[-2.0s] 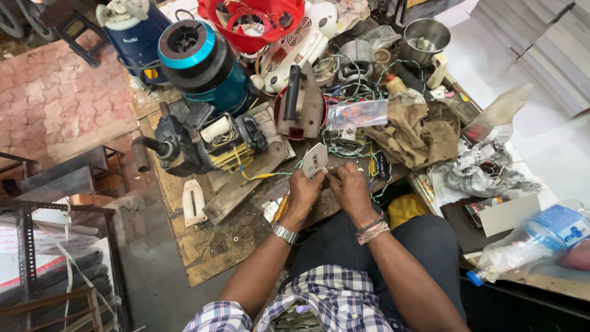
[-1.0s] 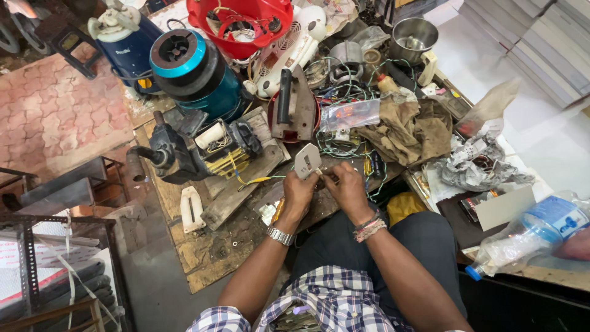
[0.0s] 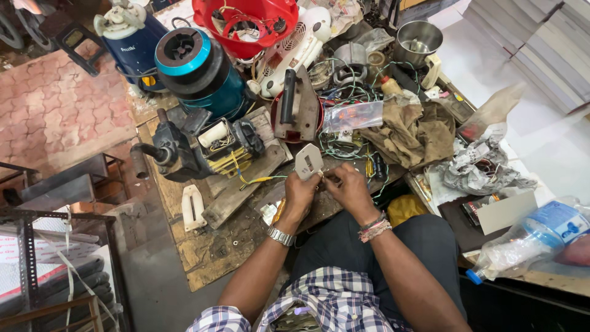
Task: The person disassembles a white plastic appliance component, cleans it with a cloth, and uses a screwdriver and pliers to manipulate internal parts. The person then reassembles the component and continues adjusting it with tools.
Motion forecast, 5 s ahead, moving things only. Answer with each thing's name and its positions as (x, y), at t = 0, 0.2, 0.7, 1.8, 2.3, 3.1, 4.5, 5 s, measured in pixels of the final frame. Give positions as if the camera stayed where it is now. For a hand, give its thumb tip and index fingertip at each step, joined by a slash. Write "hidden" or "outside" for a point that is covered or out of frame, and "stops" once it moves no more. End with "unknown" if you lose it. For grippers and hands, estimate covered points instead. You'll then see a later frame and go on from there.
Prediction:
white slotted iron-shaped plate with metal terminals: (309, 161) (311, 163) (307, 158) (311, 160) (310, 160) (308, 159) (299, 147) (300, 149)
left hand: (318, 174)/(317, 172) (319, 175)/(316, 172) (318, 167)/(318, 165) (322, 170)/(320, 169) (321, 170)/(322, 168) (321, 169)/(320, 166) (321, 162)/(320, 159) (321, 171)/(321, 165)
right hand: (326, 182)/(328, 175) (328, 180)/(331, 175) (327, 176)/(329, 162) (329, 177)/(331, 167) (330, 177)/(335, 173) (331, 178)/(333, 167) (336, 172)/(338, 155) (344, 167)/(341, 160)

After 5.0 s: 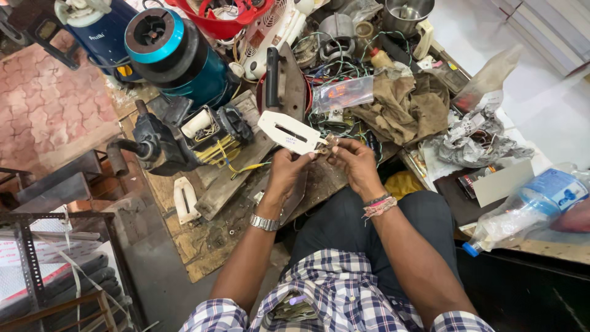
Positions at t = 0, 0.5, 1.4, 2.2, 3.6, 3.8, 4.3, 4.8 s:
white slotted iron-shaped plate with metal terminals: (289, 133) (297, 121) (290, 121) (298, 129) (298, 123) (302, 125) (318, 134) (350, 128)
left hand: (313, 154)/(313, 148) (299, 145)/(306, 142) (307, 145)/(310, 146) (306, 153)/(309, 149) (315, 149)/(313, 151) (316, 150)/(317, 149) (316, 160)/(317, 156) (309, 162)/(307, 147)
right hand: (336, 148)/(333, 142) (333, 149)/(332, 142) (328, 153)/(326, 146) (324, 160)/(326, 151) (323, 158)/(327, 149) (322, 159)/(328, 151) (331, 149)/(320, 150) (330, 150)/(331, 146)

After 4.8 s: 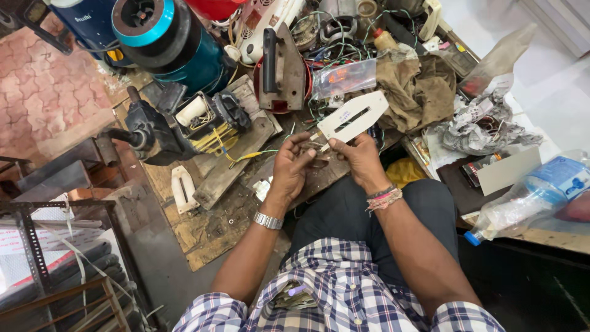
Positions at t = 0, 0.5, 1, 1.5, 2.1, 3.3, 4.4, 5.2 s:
white slotted iron-shaped plate with metal terminals: (352, 118) (348, 133) (337, 152) (334, 168) (337, 170) (338, 171) (324, 177) (324, 182)
left hand: (311, 153)/(308, 138) (317, 155)/(313, 136) (300, 158)/(291, 141) (311, 159)/(306, 140) (313, 156)/(309, 143) (314, 160)/(310, 145) (308, 151)/(310, 135) (316, 157)/(315, 143)
right hand: (332, 141)/(333, 136) (323, 148)/(326, 143) (347, 144)/(344, 137) (322, 151)/(324, 148) (322, 148)/(324, 147) (324, 153)/(321, 147) (322, 152)/(320, 150) (318, 154)/(324, 151)

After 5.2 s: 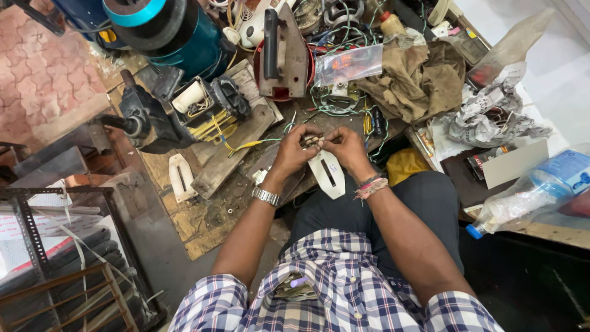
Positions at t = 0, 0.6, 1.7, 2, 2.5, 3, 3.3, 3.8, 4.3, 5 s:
right hand: (322, 144)/(327, 142) (348, 135)/(343, 128) (319, 148)/(319, 140) (319, 148)/(319, 140) (317, 150)/(319, 143) (317, 147)/(322, 143) (317, 146)/(322, 142) (316, 145)/(321, 140) (318, 140)/(325, 140) (318, 139)/(321, 132)

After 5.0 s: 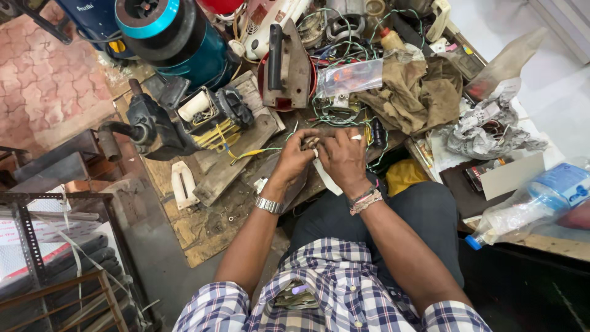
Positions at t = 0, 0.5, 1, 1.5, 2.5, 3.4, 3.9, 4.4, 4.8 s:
white slotted iron-shaped plate with metal terminals: (329, 175) (327, 172) (327, 172) (331, 172) (330, 166) (331, 161) (332, 164) (325, 164) (324, 160)
left hand: (314, 152)/(318, 133) (315, 154)/(317, 132) (315, 155)/(318, 132) (314, 154)/(317, 131) (314, 154)/(316, 130) (309, 150)/(309, 124) (306, 152)/(307, 126) (304, 154)/(311, 128) (305, 155)/(312, 129)

